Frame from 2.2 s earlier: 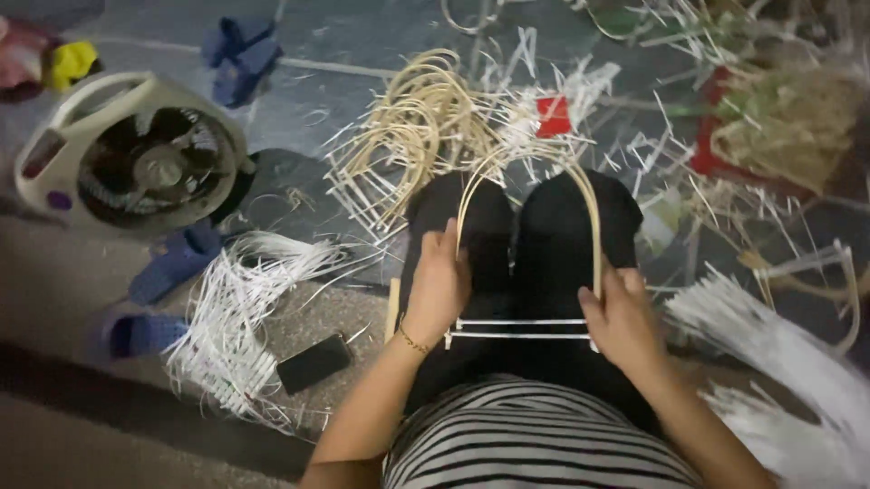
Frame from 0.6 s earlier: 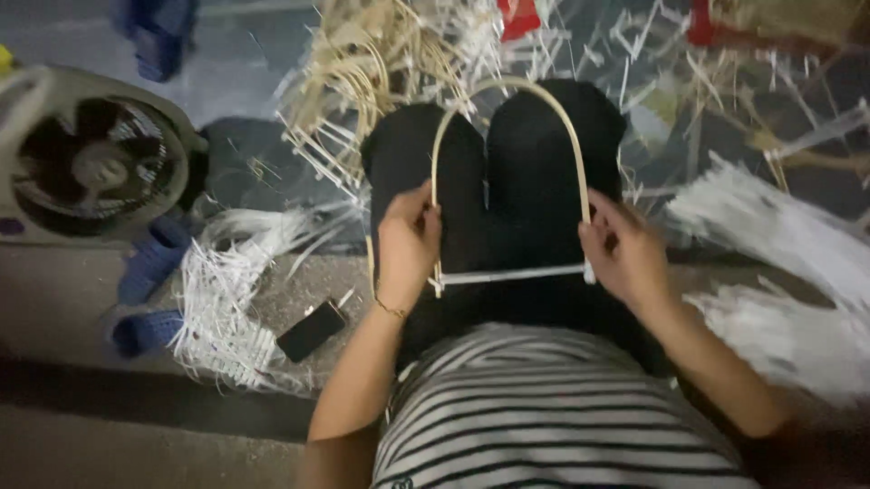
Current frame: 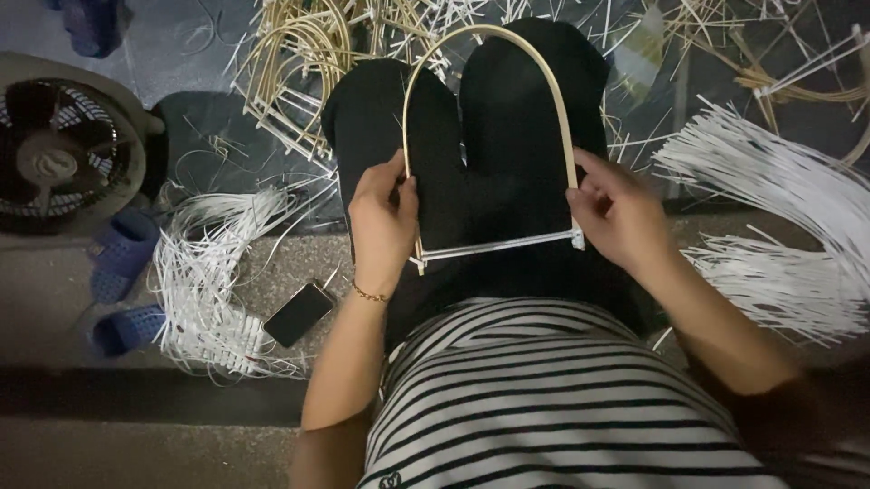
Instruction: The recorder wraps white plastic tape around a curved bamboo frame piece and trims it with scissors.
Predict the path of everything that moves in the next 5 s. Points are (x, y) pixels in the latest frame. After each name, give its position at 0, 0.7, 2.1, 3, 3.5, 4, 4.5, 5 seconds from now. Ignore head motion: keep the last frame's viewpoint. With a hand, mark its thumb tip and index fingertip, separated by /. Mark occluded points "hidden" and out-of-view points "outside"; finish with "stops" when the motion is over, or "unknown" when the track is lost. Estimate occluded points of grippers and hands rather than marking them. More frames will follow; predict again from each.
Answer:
pair of arched bamboo frames with white crossbars: (489, 143) (489, 133) (490, 132) (449, 115) (452, 123) (431, 151) (433, 144) (447, 142)
left hand: (407, 180)/(401, 153) (410, 174)/(403, 145) (404, 165)/(398, 144) (373, 158)/(362, 129) (377, 161)/(366, 135) (374, 163)/(360, 122) (401, 154)/(401, 143) (417, 145)/(425, 154)
right hand: (570, 196)/(573, 149) (572, 195)/(578, 151) (568, 202)/(566, 171) (529, 138)/(534, 106) (528, 139)/(534, 116) (459, 150)/(458, 145) (461, 145)/(460, 140) (475, 147)/(466, 140)

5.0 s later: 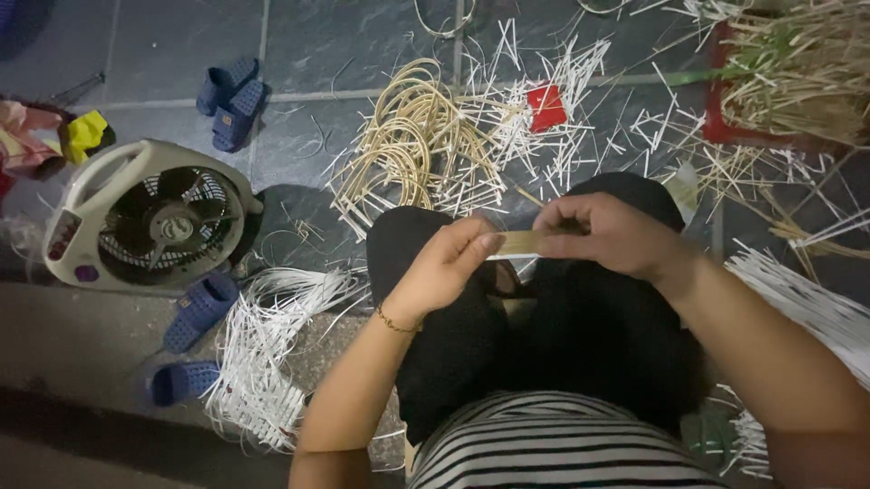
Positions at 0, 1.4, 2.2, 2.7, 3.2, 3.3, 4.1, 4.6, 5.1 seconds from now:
pair of arched bamboo frames with white crossbars: (519, 243) (469, 243) (540, 240) (532, 237) (527, 222) (525, 223) (513, 223) (526, 232) (520, 233)
white plastic tape strip: hidden hidden (557, 164) (630, 139) (656, 83) outside (570, 315) (513, 160) (506, 220)
left hand: (496, 242)/(500, 250) (419, 246)/(408, 241) (492, 249)/(488, 224) (500, 247)/(496, 220) (495, 236)/(491, 208) (497, 236)/(494, 210) (502, 238)/(497, 211) (503, 246)/(501, 225) (501, 242)/(502, 226)
right hand: (543, 251)/(534, 244) (802, 341)/(808, 339) (604, 178)/(596, 173) (793, 87)/(784, 79) outside/(854, 132) (798, 152)/(775, 157) (523, 259)/(519, 258) (503, 186)/(520, 190) (519, 210)/(524, 219)

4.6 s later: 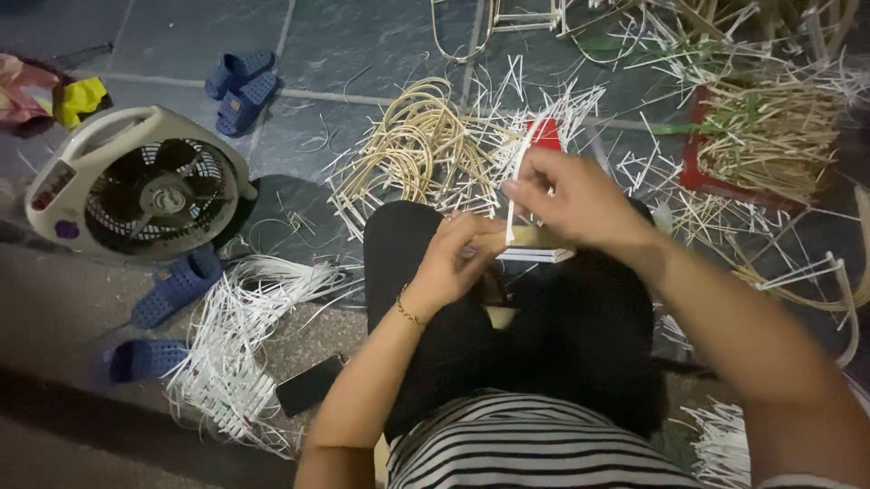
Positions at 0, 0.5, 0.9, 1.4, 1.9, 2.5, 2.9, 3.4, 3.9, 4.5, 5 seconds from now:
pair of arched bamboo frames with white crossbars: (522, 239) (517, 239) (516, 233) (512, 230) (524, 246) (513, 259) stops
white plastic tape strip: (519, 170) (502, 230) (503, 237) (503, 233) (596, 196) (510, 254) (529, 324) (547, 177) (505, 270) (545, 233) (503, 274)
left hand: (499, 251)/(500, 230) (499, 246)/(501, 232) (501, 239)/(502, 239) (499, 236)/(504, 237) (507, 261)/(506, 239) (489, 272)/(498, 246) (498, 273)/(501, 249) (483, 284)/(490, 269) (499, 285)/(501, 267) (498, 293)/(507, 265) (498, 281)/(503, 263)
right hand: (507, 192)/(522, 199) (516, 221)/(519, 232) (526, 241)/(533, 240) (519, 272)/(507, 267) (514, 187)/(531, 196) (571, 216)/(579, 221) (514, 306)/(519, 297) (542, 178)/(543, 180) (516, 308)/(505, 301) (512, 220)/(514, 224) (515, 313)/(505, 301)

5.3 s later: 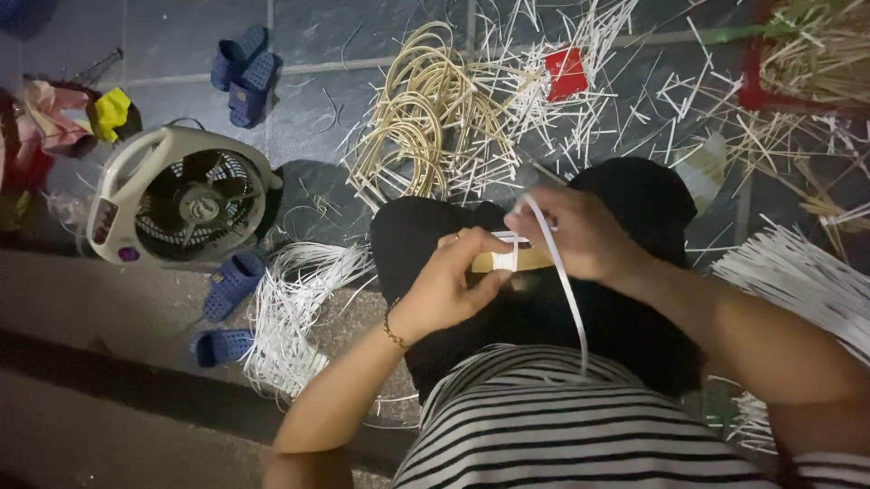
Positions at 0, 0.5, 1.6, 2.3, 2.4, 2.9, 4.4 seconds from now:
white plastic tape strip: (546, 231) (512, 216) (432, 178) (498, 306) (506, 316) (579, 181) (514, 264)
left hand: (503, 279)/(506, 250) (499, 273)/(506, 253) (480, 273)/(479, 244) (493, 273)/(500, 253) (494, 271)/(500, 253) (511, 280)/(504, 257) (521, 279)/(490, 248)
right hand: (511, 229)/(519, 228) (547, 217)/(549, 215) (450, 217)/(466, 219) (501, 317)/(489, 305) (501, 324)/(501, 312) (538, 226)/(539, 226) (536, 233)/(511, 209)

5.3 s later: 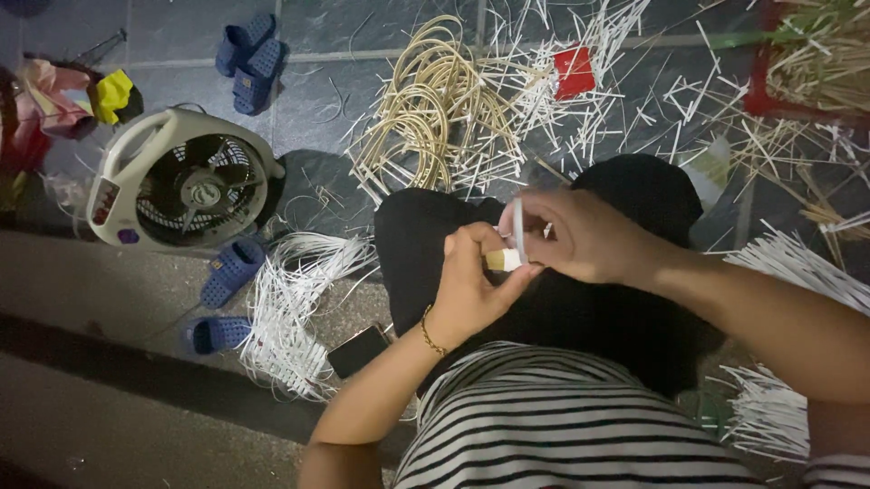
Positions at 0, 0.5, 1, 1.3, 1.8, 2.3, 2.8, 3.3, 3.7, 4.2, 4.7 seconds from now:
pair of arched bamboo frames with white crossbars: (519, 257) (519, 239) (522, 241) (520, 236) (512, 204) (502, 238) (498, 216) (540, 190) (517, 178) (572, 228) (599, 232)
white plastic tape strip: (518, 236) (498, 232) (519, 294) (543, 319) (604, 254) (607, 243) (613, 199) (451, 179) (507, 149) (492, 206) (502, 199)
left hand: (533, 271)/(497, 236) (518, 243)/(488, 216) (495, 226)/(485, 212) (512, 239)/(499, 212) (511, 227)/(508, 202) (492, 254)/(489, 220) (454, 201)/(468, 170) (447, 190)/(453, 182) (456, 192)/(463, 187) (477, 198)/(480, 194) (492, 201)/(494, 195)
right hand: (517, 242)/(508, 231) (533, 279)/(523, 270) (567, 288)/(569, 273) (517, 272)/(518, 262) (525, 229)/(528, 214) (548, 248)/(538, 244) (567, 198)/(555, 175) (454, 181)/(435, 166) (581, 137)/(580, 139) (504, 227)/(493, 204) (505, 219)/(496, 193)

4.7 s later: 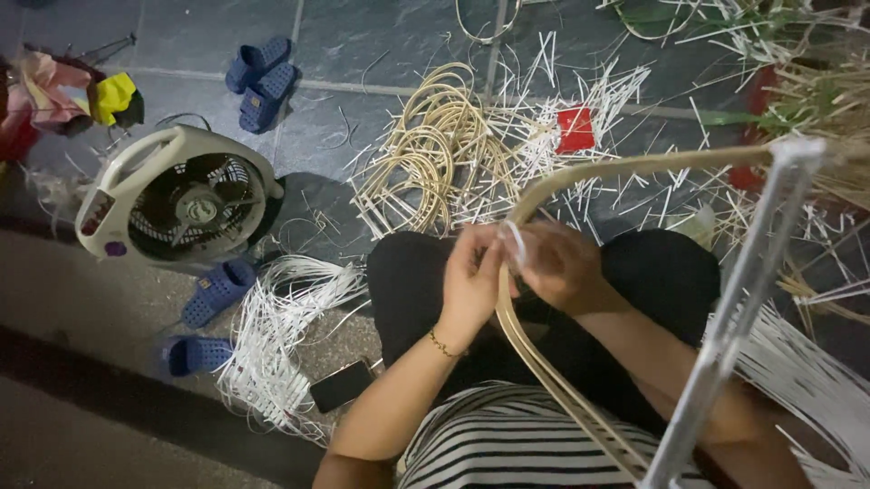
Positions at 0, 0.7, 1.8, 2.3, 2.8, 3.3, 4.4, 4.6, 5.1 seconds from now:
pair of arched bamboo frames with white crossbars: (605, 285) (608, 270) (625, 285) (609, 260) (605, 265) (617, 280) (606, 303) (560, 264) (597, 279)
white plastic tape strip: (514, 243) (518, 236) (520, 239) (516, 240) (524, 249) (519, 253) (522, 222) (522, 208) (522, 242)
left hand: (502, 243)/(504, 237) (497, 235)/(504, 229) (507, 237)/(511, 229) (506, 236)/(510, 231) (509, 241)/(514, 238) (506, 238)/(509, 232) (503, 238)/(504, 233) (498, 239)/(504, 227) (508, 243)/(516, 222)
right hand: (514, 262)/(509, 237) (510, 253)/(508, 232) (520, 259)/(518, 230) (522, 265)/(516, 240) (528, 241)/(523, 222) (543, 219)/(543, 210) (551, 174)/(536, 184) (535, 228)/(533, 226) (517, 257)/(521, 241)

